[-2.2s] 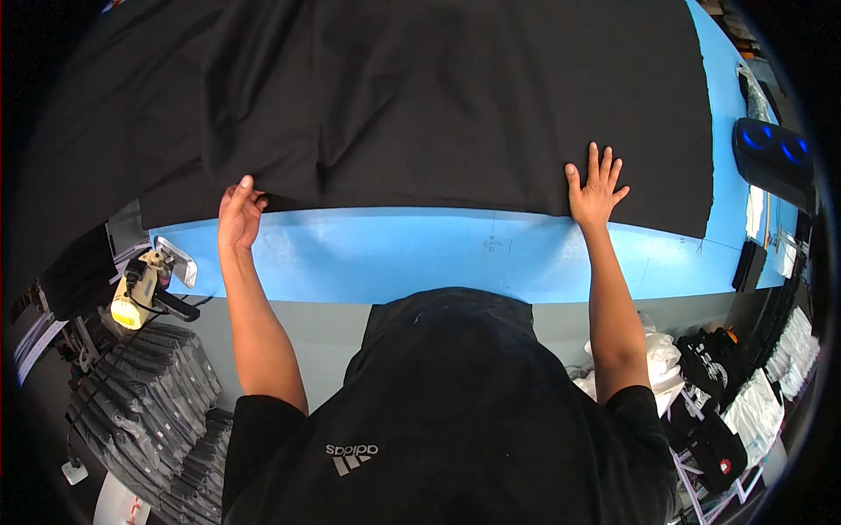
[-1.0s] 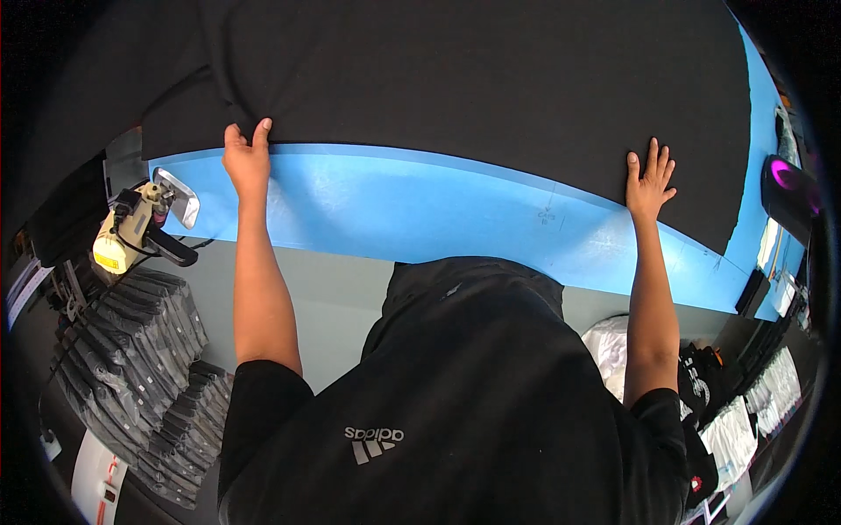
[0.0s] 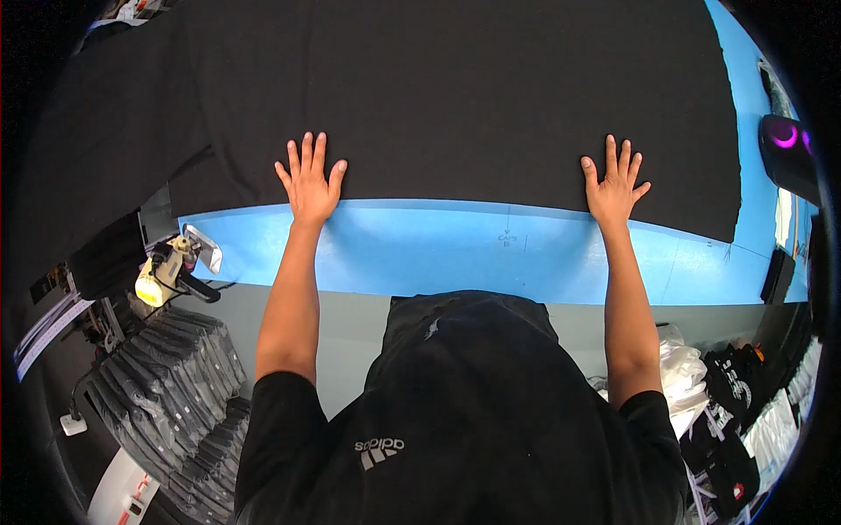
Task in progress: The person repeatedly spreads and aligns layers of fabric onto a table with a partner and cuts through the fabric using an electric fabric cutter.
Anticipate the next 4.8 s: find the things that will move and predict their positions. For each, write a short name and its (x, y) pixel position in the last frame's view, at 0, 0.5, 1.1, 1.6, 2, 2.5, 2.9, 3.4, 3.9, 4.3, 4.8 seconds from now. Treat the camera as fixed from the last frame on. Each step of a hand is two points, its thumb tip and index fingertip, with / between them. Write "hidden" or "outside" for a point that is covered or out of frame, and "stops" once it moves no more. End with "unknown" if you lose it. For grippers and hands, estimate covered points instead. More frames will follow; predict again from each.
black fabric sheet: (453, 98) (363, 79) (333, 104) (310, 118) (283, 130) (271, 127) (289, 122) (301, 117) (325, 109) (321, 94) (321, 94)
left hand: (345, 160)/(325, 133) (253, 115)/(244, 123) (167, 169)/(175, 164) (155, 195)/(169, 177) (173, 203)/(181, 207) (172, 202)/(179, 209) (188, 205)/(192, 215) (193, 206)/(197, 217) (195, 209)/(197, 218) (221, 189)/(215, 158) (219, 186)/(207, 157)

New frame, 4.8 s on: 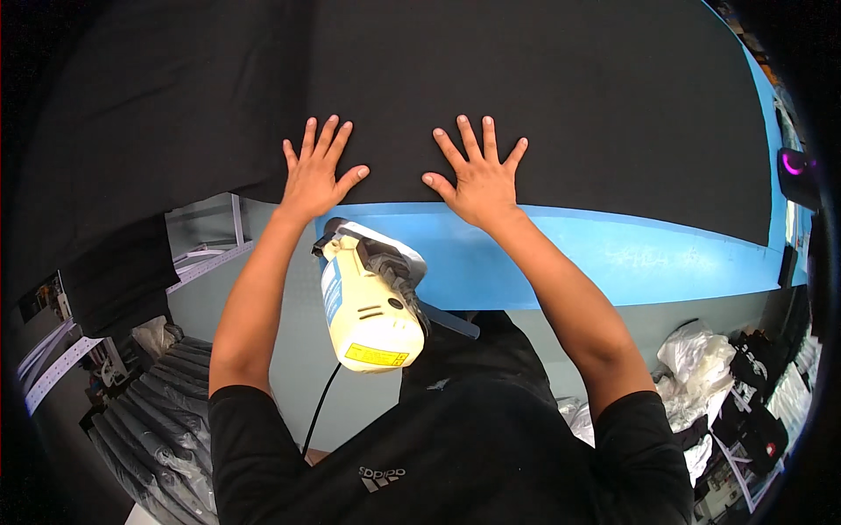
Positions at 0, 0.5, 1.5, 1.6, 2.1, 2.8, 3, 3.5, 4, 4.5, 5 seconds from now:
cream electric fabric cutter: (372, 301) (372, 301) (373, 333) (374, 354) (347, 342) (317, 294) (316, 265) (312, 28) outside outside (327, 255)
black fabric sheet: (506, 92) (506, 92) (506, 92) (506, 92) (474, 76) (461, 93) (462, 77) (491, 22) (460, 69) (531, 109) (531, 109)
black fabric sheet: hidden hidden hidden hidden hidden hidden hidden hidden hidden (214, 74) (103, 204)
left hand: (365, 168)/(347, 124) (346, 164)/(336, 124) (346, 379)/(371, 357) (332, 383)/(345, 374) (306, 195)/(306, 193) (292, 206)/(295, 205) (295, 217)/(298, 216) (296, 254)/(298, 246) (307, 267)/(309, 258) (313, 238)/(316, 230) (299, 190)/(297, 192)
right hand: (427, 174)/(441, 127) (437, 278)/(440, 264) (397, 352)/(395, 339) (389, 347)/(396, 351) (373, 370)/(372, 368) (350, 326)/(358, 322) (350, 300)/(361, 299) (344, 95)/(356, 96) outside outside (421, 367)/(453, 332)

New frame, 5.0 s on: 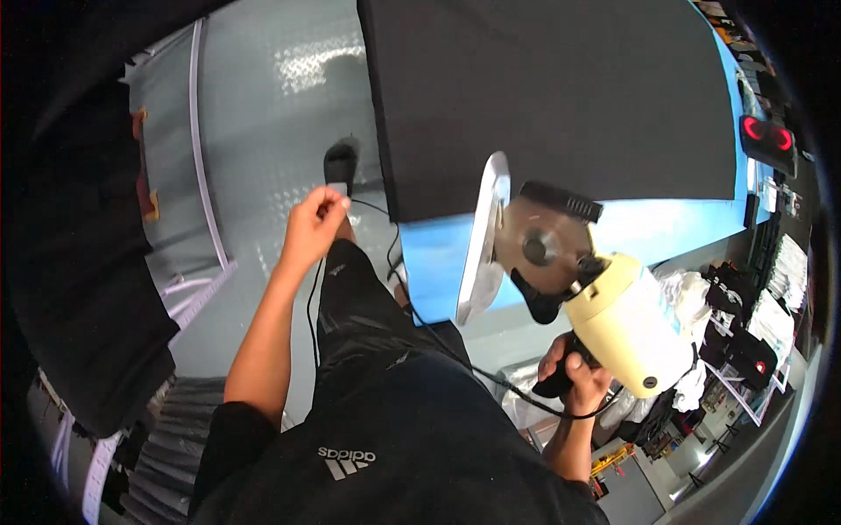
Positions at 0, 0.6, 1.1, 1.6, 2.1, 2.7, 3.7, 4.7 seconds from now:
cream electric fabric cutter: (598, 299) (544, 320) (519, 310) (521, 298) stops
black fabric sheet: (72, 262) (72, 262) (72, 262) (72, 262) (72, 262) outside (672, 81) (677, 85)
left hand: (348, 203)/(342, 205) (391, 198)/(378, 207) (391, 222)/(395, 211) (426, 183)/(426, 157) (402, 177)/(396, 127) (537, 57)/(522, 60) (641, 85)/(640, 88) (715, 138)/(717, 132)
right hand: (574, 356)/(571, 322) (536, 356)/(532, 344) (534, 339)/(535, 285) (583, 238)/(590, 204) (577, 186)/(600, 157) (642, 294)/(645, 291) (718, 166)/(717, 167) (781, 167)/(780, 164)

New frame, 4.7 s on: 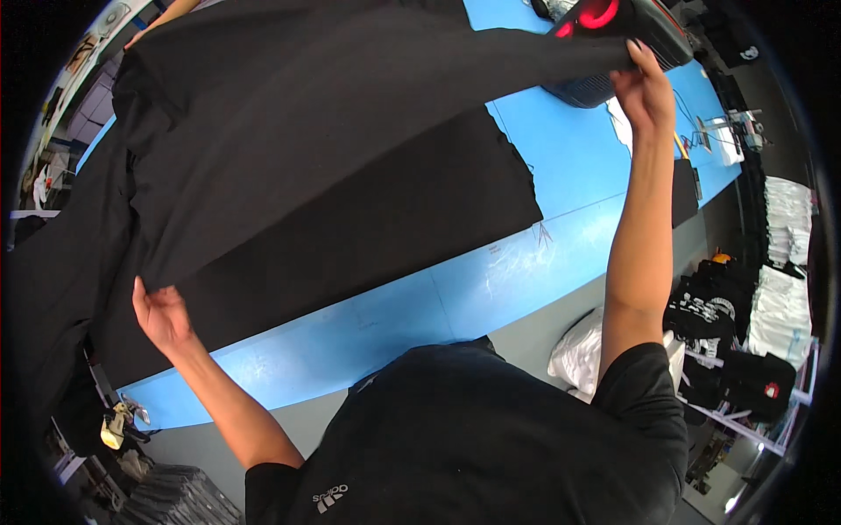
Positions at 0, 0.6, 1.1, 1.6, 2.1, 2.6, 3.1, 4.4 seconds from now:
black fabric sheet: (302, 131) (311, 187) (343, 180) (340, 178) (316, 202) (327, 204) (342, 194) (337, 188)
left hand: (139, 289)/(144, 275) (224, 308)/(224, 314) (207, 323)/(205, 327) (212, 322)/(211, 333) (226, 318)/(223, 329) (235, 323)/(231, 336) (226, 325)/(223, 340) (225, 324)/(220, 339)
right hand: (622, 49)/(619, 44) (528, 154)/(533, 159) (531, 186)/(535, 188) (521, 206)/(522, 208) (529, 205)/(532, 206) (531, 206)/(534, 208) (541, 191)/(541, 194) (523, 210)/(525, 213)

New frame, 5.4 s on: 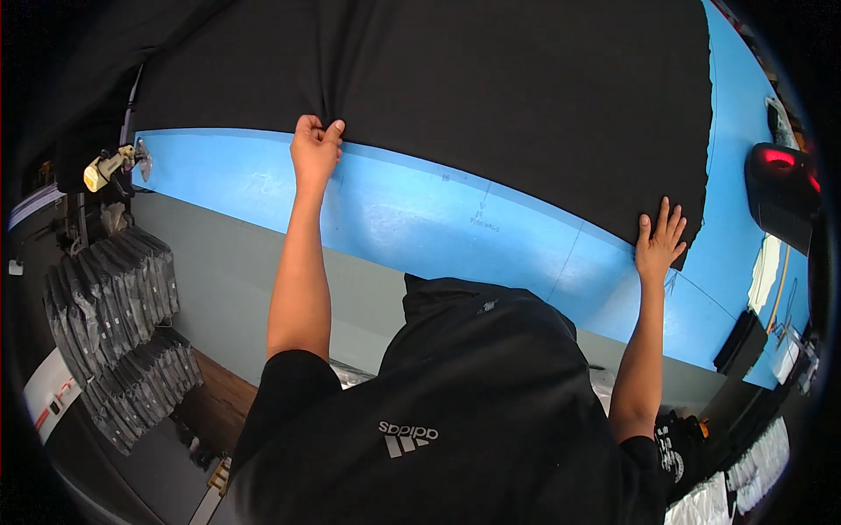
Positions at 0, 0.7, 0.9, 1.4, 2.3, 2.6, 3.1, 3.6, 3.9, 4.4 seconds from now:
black fabric sheet: (473, 85) (483, 58) (483, 58) (483, 58) (430, 24) (419, 43) (435, 38) (394, 57) (396, 69) (389, 72)
left hand: (345, 121)/(328, 130) (440, 123)/(431, 84) (435, 129)/(425, 90) (400, 89)/(404, 72) (117, 35)/(124, 26) (216, 50)/(219, 58) (232, 54)/(246, 61) (155, 77)/(174, 63) (175, 115)/(184, 119) (196, 118)/(198, 134)

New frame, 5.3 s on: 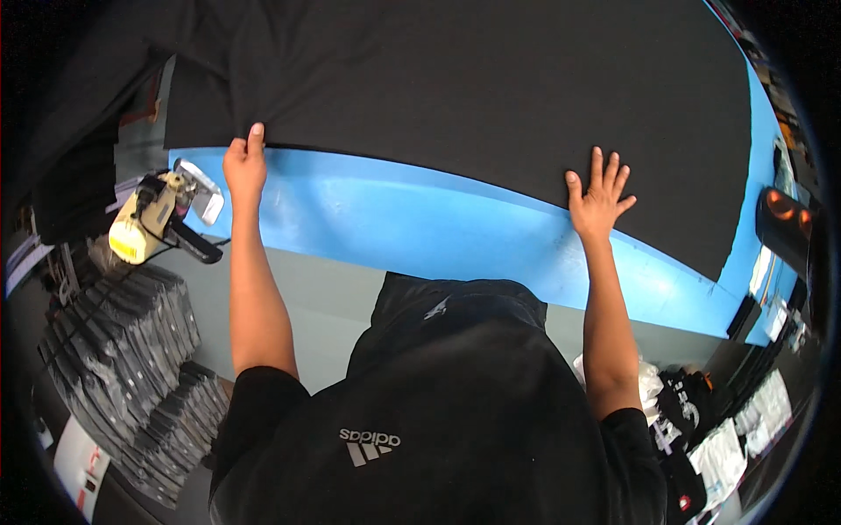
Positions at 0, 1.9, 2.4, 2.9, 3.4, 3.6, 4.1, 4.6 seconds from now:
black fabric sheet: (453, 85) (412, 21) (393, 25) (342, 30) (320, 62) (310, 65) (288, 66) (300, 56)
left hand: (263, 126)/(260, 155) (154, 84)/(139, 111) (87, 82)/(98, 68) (202, 92)/(235, 96) (165, 143)/(178, 139) (192, 132)/(200, 138) (181, 145)/(184, 159) (186, 143)/(189, 159)
right hand: (570, 172)/(599, 150) (438, 120)/(480, 93) (393, 117)/(432, 90) (411, 117)/(446, 88) unknown

